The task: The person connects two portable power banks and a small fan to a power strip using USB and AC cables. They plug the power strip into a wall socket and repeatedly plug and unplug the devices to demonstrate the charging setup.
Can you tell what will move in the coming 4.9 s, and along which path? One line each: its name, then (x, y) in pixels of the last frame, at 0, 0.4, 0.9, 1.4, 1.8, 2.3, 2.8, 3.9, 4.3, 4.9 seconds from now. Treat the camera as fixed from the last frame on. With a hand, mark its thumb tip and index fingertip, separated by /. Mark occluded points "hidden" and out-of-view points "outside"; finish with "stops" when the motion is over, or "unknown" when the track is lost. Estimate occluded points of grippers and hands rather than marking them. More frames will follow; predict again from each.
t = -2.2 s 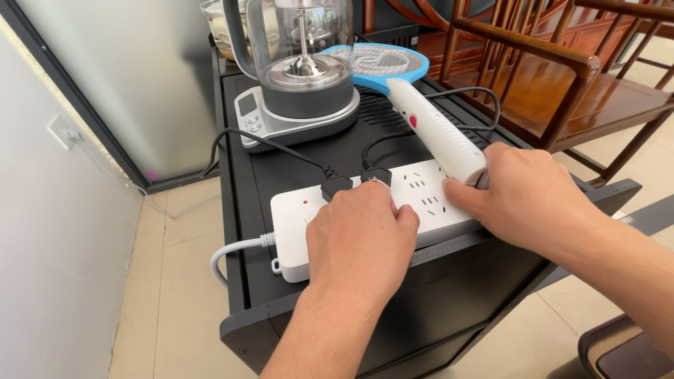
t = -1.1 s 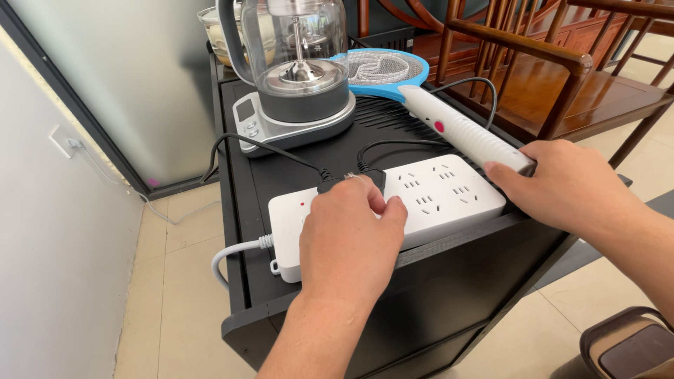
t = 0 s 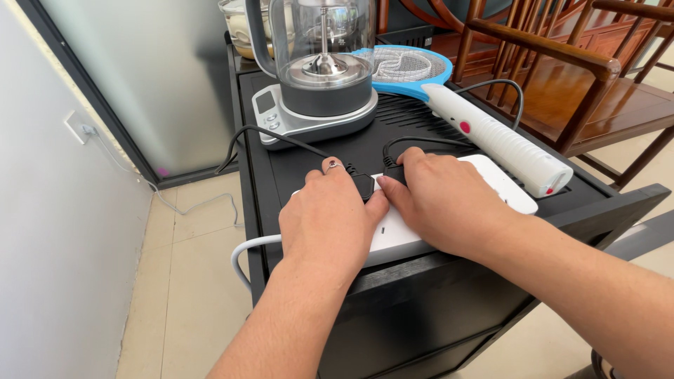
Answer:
black power plug with cord: (361, 184) (363, 183) (363, 181) (356, 174) (350, 169) (350, 169) (347, 168) (355, 170) (364, 181) (363, 190)
black power plug with cord: (394, 174) (409, 148) (397, 153) stops
left hand: (383, 194)/(334, 178) (389, 194)/(332, 183) (385, 179)/(342, 193) (360, 147)/(333, 190) (261, 144)/(277, 156) (289, 170)/(290, 164) (316, 180)/(322, 170) (364, 182)/(343, 152) (367, 172)/(336, 168) (366, 183)/(350, 186)
right hand: (387, 177)/(415, 172) (398, 151)/(423, 137) (388, 180)/(425, 159) (406, 141)/(439, 145) (504, 89)/(499, 105) (437, 140)/(438, 124) (355, 167)/(353, 150) (357, 159)/(360, 166) (359, 170)/(368, 161) (358, 181)/(368, 154)

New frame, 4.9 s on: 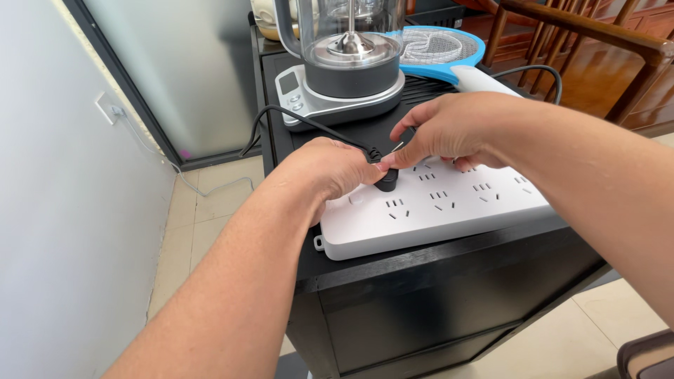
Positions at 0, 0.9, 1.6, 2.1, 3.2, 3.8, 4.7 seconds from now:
black power plug with cord: (408, 137) (428, 155) (418, 171) (412, 168) (417, 171) stops
left hand: (390, 171)/(373, 174) (389, 172)/(356, 158) (333, 179)/(335, 165) (348, 186)/(316, 164) (352, 199)/(346, 171) (380, 188)/(365, 183) (389, 192)/(377, 203)
right hand: (381, 169)/(393, 142) (429, 174)/(407, 142) (414, 205)/(419, 154) (407, 199)/(416, 153) (427, 201)/(448, 145) (453, 198)/(475, 206) (457, 199)/(476, 207)

